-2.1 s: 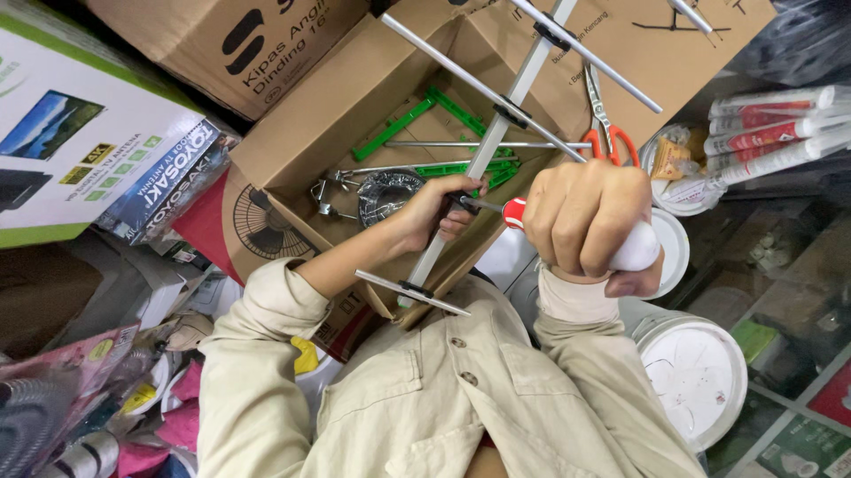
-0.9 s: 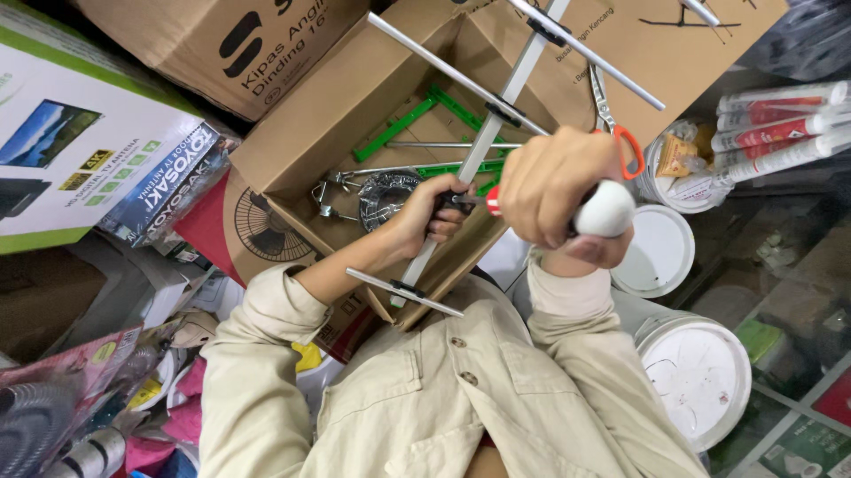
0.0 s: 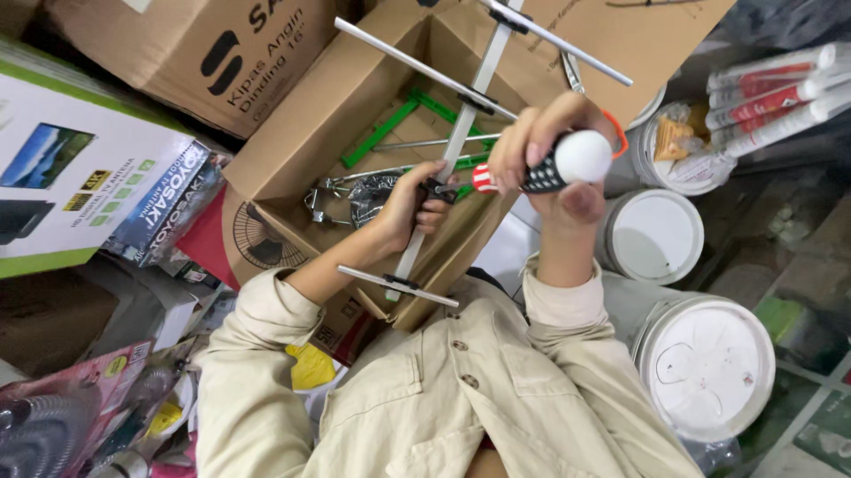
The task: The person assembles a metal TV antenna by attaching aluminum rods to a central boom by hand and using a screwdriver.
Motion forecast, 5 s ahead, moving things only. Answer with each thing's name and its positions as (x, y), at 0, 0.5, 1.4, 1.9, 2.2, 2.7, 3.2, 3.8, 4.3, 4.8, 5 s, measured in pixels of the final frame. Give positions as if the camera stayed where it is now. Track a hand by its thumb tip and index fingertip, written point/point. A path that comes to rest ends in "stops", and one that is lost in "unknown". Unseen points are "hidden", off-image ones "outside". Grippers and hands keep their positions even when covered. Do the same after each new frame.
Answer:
screwdriver with stars-and-stripes handle: (515, 174) (499, 195) (502, 208) (510, 175) (508, 212) (503, 215) (502, 200) (503, 223) (520, 176) (531, 184) (525, 204)
left hand: (438, 164)/(448, 186) (442, 165)/(447, 188) (447, 183)/(452, 195) (445, 182)/(454, 192) (447, 183)/(453, 194) (445, 178)/(450, 191) (444, 181)/(445, 194) (445, 184)/(450, 193) stops
right hand: (575, 195)/(546, 152) (536, 245)/(509, 225) (548, 262)/(521, 221) (541, 195)/(525, 177) (527, 243)/(518, 213) (558, 279)/(514, 258) (569, 228)/(514, 230) (499, 243)/(503, 210) (545, 228)/(525, 186) (534, 203)/(531, 193) (523, 228)/(521, 210)

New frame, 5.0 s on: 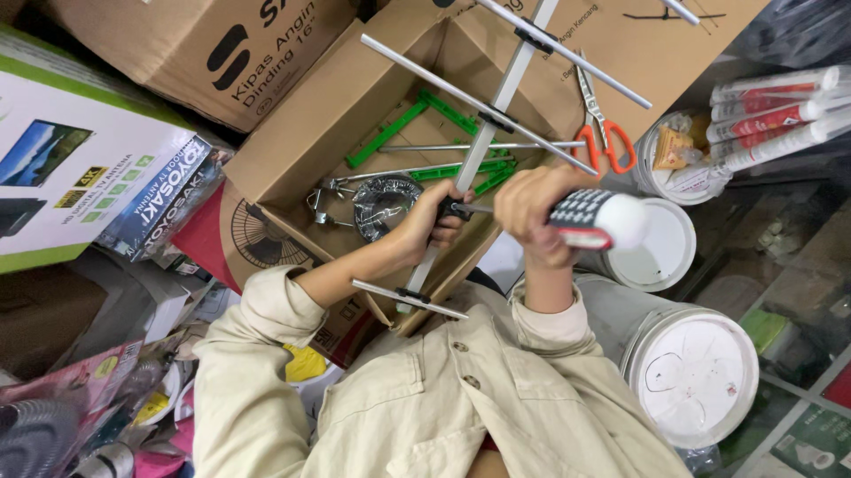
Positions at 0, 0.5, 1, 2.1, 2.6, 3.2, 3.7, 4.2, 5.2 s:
metal TV antenna boom with cross rods: (493, 119) (494, 120) (494, 115) (490, 111) (494, 109) (485, 100) (483, 97) stops
screwdriver with stars-and-stripes handle: (545, 215) (522, 196) (532, 223) (560, 209) (498, 189) (509, 172) (497, 154) (495, 153) (480, 161)
loose aluminum rod: (483, 146) (483, 146) (483, 146) (483, 146) (483, 146) (483, 146) (483, 146) (483, 146) (549, 129)
left hand: (458, 191)/(464, 202) (457, 187)/(447, 208) (460, 186)/(466, 196) (448, 177)/(463, 192) (445, 167)/(468, 191) (434, 162)/(461, 180) (431, 158)/(459, 176) (429, 158)/(457, 175) (424, 149)/(461, 168)
right hand: (543, 240)/(539, 221) (526, 228)/(513, 204) (515, 202)/(530, 196) (578, 212)/(573, 188) (492, 198)/(508, 175) (526, 182)/(545, 150) (519, 167)/(537, 138) (517, 169)/(532, 137) (625, 198)/(629, 194)

